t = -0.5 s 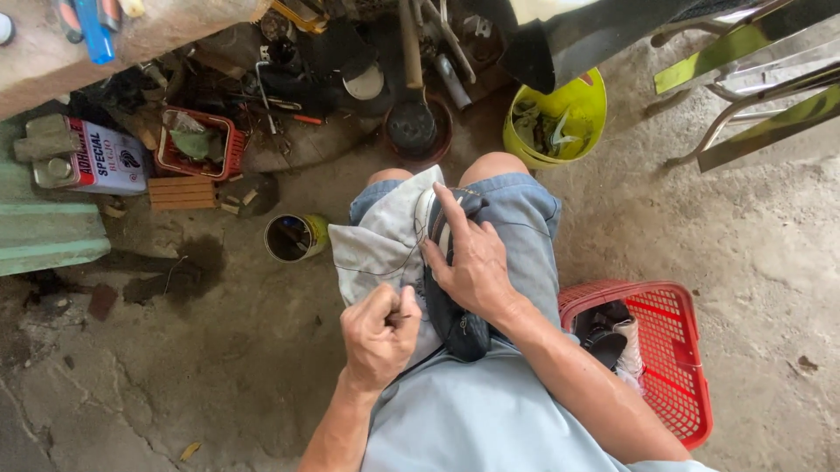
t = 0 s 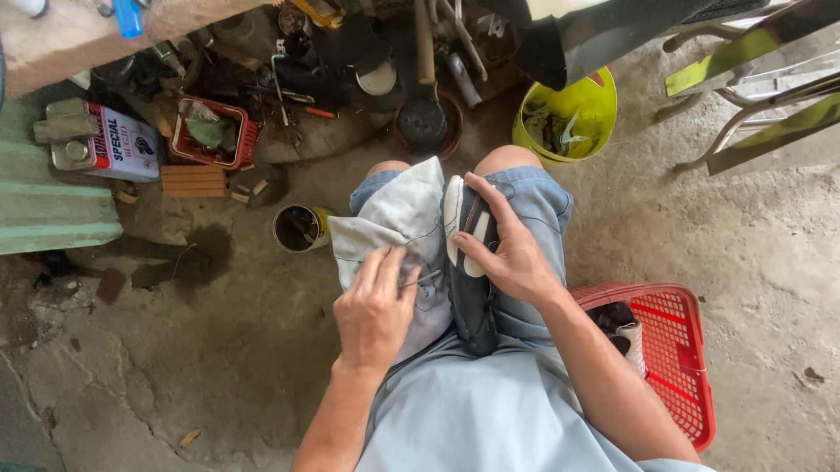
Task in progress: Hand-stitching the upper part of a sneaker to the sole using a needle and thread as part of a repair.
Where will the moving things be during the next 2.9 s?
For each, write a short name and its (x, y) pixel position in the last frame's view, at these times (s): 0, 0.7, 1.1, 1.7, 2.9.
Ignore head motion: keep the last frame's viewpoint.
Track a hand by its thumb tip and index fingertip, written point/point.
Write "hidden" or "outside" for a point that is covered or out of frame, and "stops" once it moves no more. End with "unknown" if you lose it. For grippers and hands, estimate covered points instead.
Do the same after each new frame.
wooden-handled stitching awl: (315, 323) (173, 363) (302, 314) (426, 266) (423, 275)
dark stitching thread: (417, 240) (387, 245) (385, 244) (417, 235) (436, 266)
left hand: (415, 266)/(404, 254) (158, 340)/(191, 335) (242, 278)/(236, 268) (427, 246)/(430, 240) (426, 250)/(429, 237)
right hand: (454, 239)/(468, 174) (490, 218)/(497, 178) (602, 210)/(609, 191) (496, 222)/(513, 228) (487, 236)/(497, 205)

